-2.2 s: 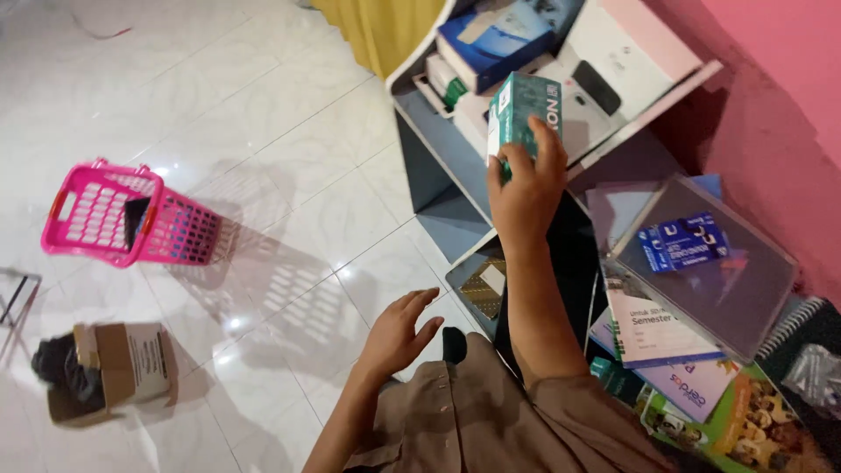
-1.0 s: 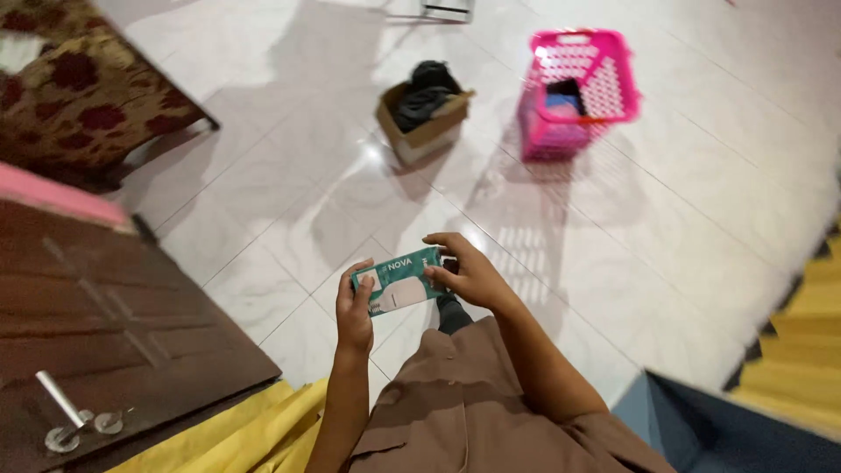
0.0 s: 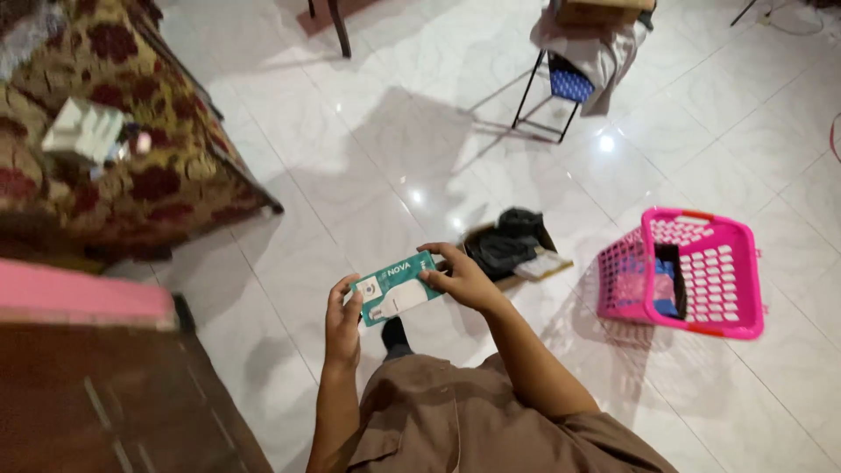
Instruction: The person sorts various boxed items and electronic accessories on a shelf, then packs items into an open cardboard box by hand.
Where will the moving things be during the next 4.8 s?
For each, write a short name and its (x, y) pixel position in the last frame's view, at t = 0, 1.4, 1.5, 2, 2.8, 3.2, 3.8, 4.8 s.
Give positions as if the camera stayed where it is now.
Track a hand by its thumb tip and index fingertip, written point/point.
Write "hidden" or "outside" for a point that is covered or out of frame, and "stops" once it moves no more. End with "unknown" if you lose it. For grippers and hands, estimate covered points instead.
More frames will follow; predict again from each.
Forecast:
teal NOVA light bulb box: (398, 288) outside outside outside outside outside stops
left hand: (357, 292)/(357, 276) outside outside outside outside outside outside (461, 51)/(465, 71)
right hand: (422, 273)/(420, 248) outside outside outside outside outside outside (428, 82)/(426, 101)

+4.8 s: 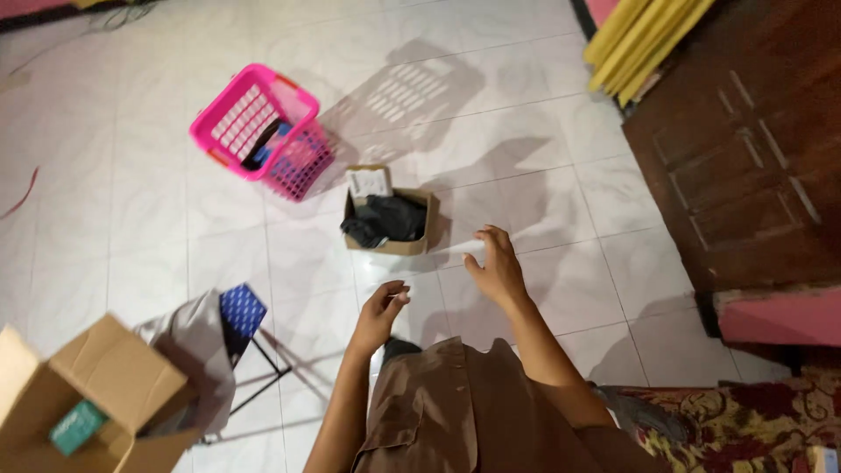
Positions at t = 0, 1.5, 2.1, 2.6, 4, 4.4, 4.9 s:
left hand: (402, 296)/(403, 285) outside outside outside outside outside outside
right hand: (465, 256)/(476, 235) outside outside outside outside outside outside

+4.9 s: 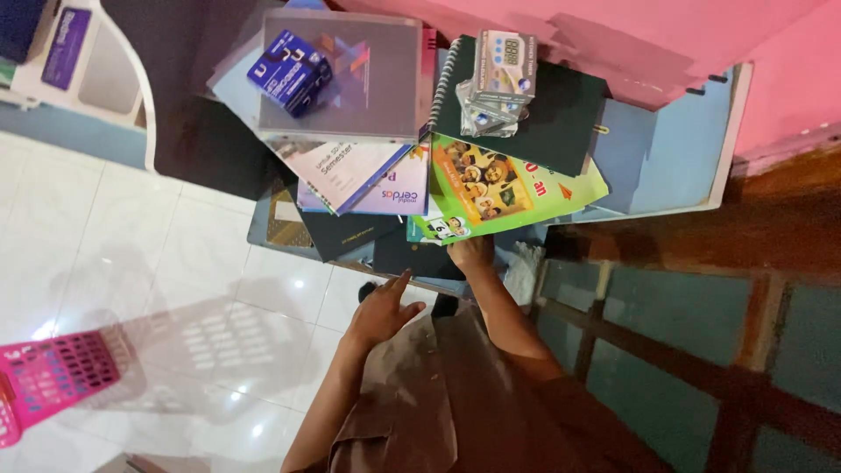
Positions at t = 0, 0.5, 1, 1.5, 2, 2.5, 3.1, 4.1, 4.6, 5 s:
teal NOVA light bulb box: (420, 230) (396, 257) (244, 389) outside outside outside outside outside outside outside
left hand: (422, 305)/(405, 268) (396, 339)/(374, 301) outside/(234, 457) outside outside outside outside outside outside outside
right hand: (448, 238)/(456, 215) (411, 281)/(422, 243) (263, 409)/(252, 366) outside outside outside outside outside outside outside

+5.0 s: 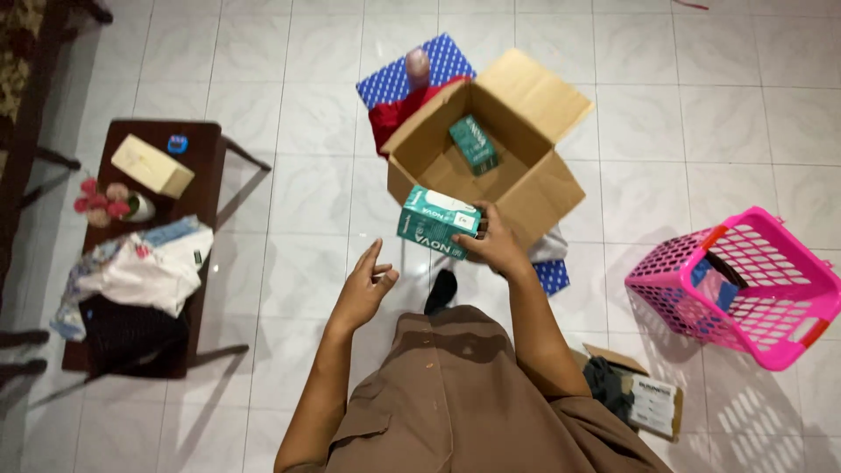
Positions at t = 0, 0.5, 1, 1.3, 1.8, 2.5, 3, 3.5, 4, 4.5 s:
teal NOVA light bulb box: (439, 222) (449, 169) (463, 147) (461, 147) (459, 152) (459, 152) hidden hidden hidden hidden
left hand: (396, 271)/(377, 240) (417, 186)/(410, 171) (412, 147)/(415, 136) (403, 140)/(407, 130) (422, 162)/(433, 158) (489, 392)/(526, 373) outside outside outside outside
right hand: (455, 241)/(472, 206) (450, 185)/(474, 162) (454, 172)/(482, 152) (451, 164)/(488, 146) (466, 169)/(501, 169) outside outside outside outside outside

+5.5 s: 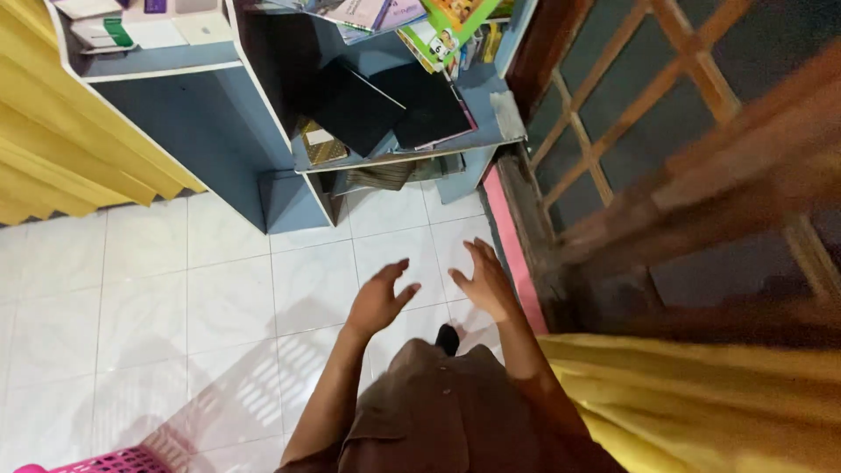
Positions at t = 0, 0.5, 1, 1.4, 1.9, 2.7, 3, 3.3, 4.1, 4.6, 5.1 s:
packaged digital timer: hidden hidden outside outside outside outside outside (403, 14) (343, 317) outside outside
packaged digital timer: hidden hidden outside outside outside outside outside outside (341, 303) outside outside
left hand: (419, 289)/(407, 264) (387, 177)/(377, 168) (380, 46)/(379, 36) (382, 20)/(379, 9) outside (415, 1)/(412, 5) (414, 12)/(410, 14) (397, 30)/(393, 33) (345, 331)/(339, 328) outside outside
right hand: (453, 275)/(468, 244) (428, 168)/(436, 142) (413, 39)/(426, 13) outside outside outside outside outside (369, 297)/(307, 305) outside outside

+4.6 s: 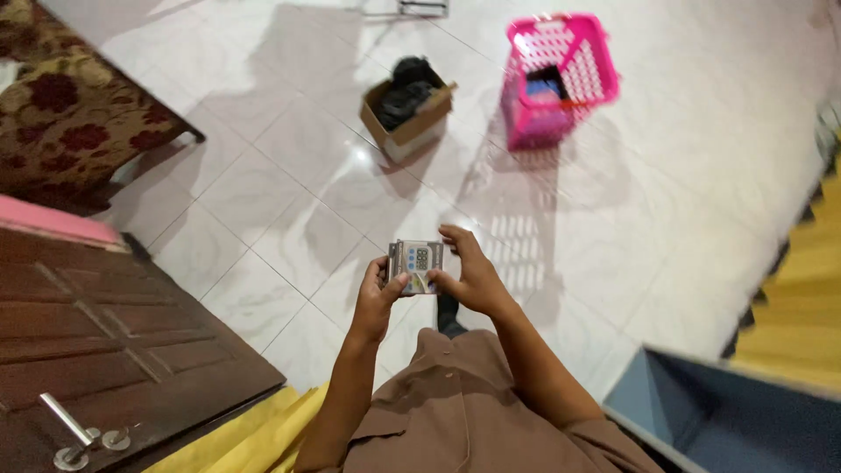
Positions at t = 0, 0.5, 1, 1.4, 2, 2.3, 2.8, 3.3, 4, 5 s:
packaged digital timer: (407, 269) (334, 173) (212, 49) outside outside outside outside outside outside hidden
packaged digital timer: (419, 265) (345, 172) (224, 46) outside outside outside outside outside outside hidden
left hand: (403, 276)/(398, 258) (335, 186)/(330, 183) (206, 77)/(211, 79) outside outside outside outside outside outside outside
right hand: (432, 278)/(442, 231) (351, 163)/(348, 150) (230, 40)/(232, 28) outside outside outside outside outside outside outside

